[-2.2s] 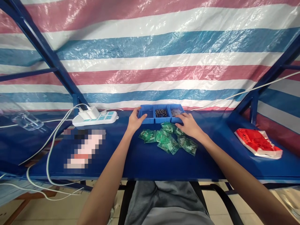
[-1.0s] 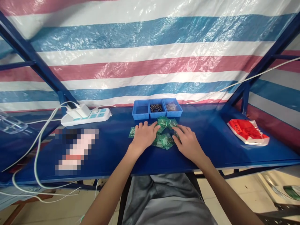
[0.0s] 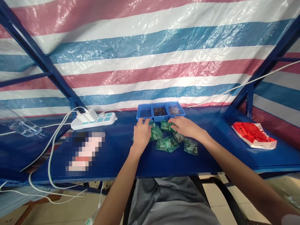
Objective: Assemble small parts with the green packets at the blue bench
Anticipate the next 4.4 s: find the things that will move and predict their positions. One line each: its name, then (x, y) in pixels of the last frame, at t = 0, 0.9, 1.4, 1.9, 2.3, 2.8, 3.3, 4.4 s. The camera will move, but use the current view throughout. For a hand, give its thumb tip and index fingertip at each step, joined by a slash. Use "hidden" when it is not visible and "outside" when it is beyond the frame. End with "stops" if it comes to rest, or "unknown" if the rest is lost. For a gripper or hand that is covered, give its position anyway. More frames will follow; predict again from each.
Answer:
left hand: (150, 126)/(151, 120) (156, 132)/(153, 123) (142, 134)/(144, 129) (150, 130)/(154, 126) (153, 136)/(155, 130) (159, 149)/(156, 135) (172, 148)/(171, 139) (154, 116)/(156, 116)
right hand: (172, 127)/(168, 125) (171, 130)/(169, 129) (169, 129)/(168, 129) (170, 129)/(166, 129) (170, 129)/(167, 127) (175, 143)/(171, 135) (187, 145)/(183, 136) (181, 111)/(184, 116)

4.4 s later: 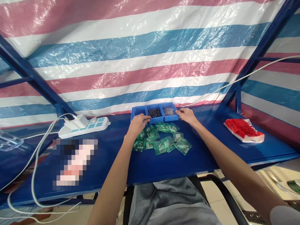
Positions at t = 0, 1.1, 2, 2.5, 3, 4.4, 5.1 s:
blue plastic bin: (169, 112) hidden (164, 111) (166, 112) (164, 113) (161, 113) (165, 112)
clear bags of small parts: (169, 111) hidden (162, 113) (168, 114) (167, 117) (165, 122) (160, 128)
left hand: (149, 119)/(151, 118) (152, 120)/(152, 116) (155, 115)/(150, 106) (166, 124)/(164, 115) (166, 123)/(164, 118) (169, 126)/(166, 117) (161, 118)/(158, 119)

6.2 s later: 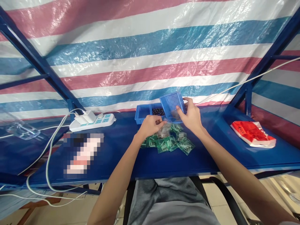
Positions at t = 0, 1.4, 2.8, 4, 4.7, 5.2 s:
blue plastic bin: (173, 107) (179, 103) (176, 110) stops
left hand: (167, 122)/(160, 127) (166, 121)/(163, 120) (152, 120)/(152, 121) (153, 139)/(150, 132) (154, 117)/(156, 116) (155, 118)/(156, 116)
right hand: (177, 107)/(182, 100) (182, 105)/(190, 96) (184, 119)/(184, 116) (186, 140)/(184, 132) (171, 120)/(167, 114) (173, 120)/(166, 113)

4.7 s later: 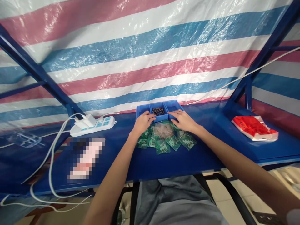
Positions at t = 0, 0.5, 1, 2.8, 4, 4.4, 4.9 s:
blue plastic bin: (158, 111) (158, 111) (158, 111) (167, 112) (157, 118) (159, 116) (161, 114)
heap of small black parts: (158, 111) (158, 111) (158, 111) (168, 115) (159, 126) (160, 134) (162, 136)
left hand: (154, 118)/(155, 117) (155, 119)/(155, 117) (153, 119)/(154, 117) (161, 132)/(153, 121) (161, 137)/(153, 130) (162, 137)/(154, 129) (162, 138)/(156, 127)
right hand: (171, 120)/(166, 114) (173, 120)/(166, 113) (174, 118)/(169, 113) (172, 112)/(172, 109) (162, 124)/(165, 108) (164, 124)/(164, 108) (170, 122)/(166, 107)

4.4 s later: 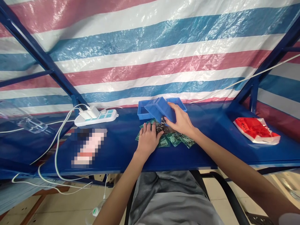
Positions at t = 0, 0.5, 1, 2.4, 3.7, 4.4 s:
blue plastic bin: (161, 111) (164, 108) (175, 98) (157, 106) stops
left hand: (162, 131)/(155, 123) (162, 132)/(158, 122) (170, 122)/(170, 110) (153, 112)/(156, 112) (149, 119)/(154, 118) (138, 131)/(142, 126)
right hand: (166, 118)/(167, 103) (172, 118)/(169, 102) (182, 102)/(187, 93) (180, 109)/(180, 111) (181, 110)/(182, 105) (194, 120)/(192, 115)

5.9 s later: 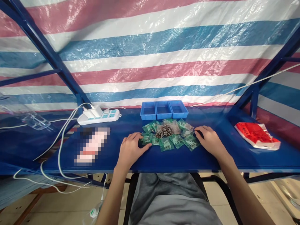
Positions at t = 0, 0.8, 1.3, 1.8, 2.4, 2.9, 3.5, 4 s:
green packet: (145, 139) (141, 134) (163, 111) (170, 113) (171, 115) (170, 113) (172, 111) (174, 114)
left hand: (149, 142)/(144, 139) (143, 136)/(137, 137) (167, 112)/(160, 116) (169, 116)/(167, 112) (166, 117)/(170, 114) (164, 117)/(168, 109) (170, 118)/(169, 106) (170, 118)/(175, 110)
right hand: (197, 132)/(195, 131) (165, 129)/(162, 128) (170, 117)/(165, 107) (171, 117)/(168, 118) (171, 119)/(169, 120) (175, 117)/(172, 109) (174, 113)/(176, 117) (175, 111)/(176, 115)

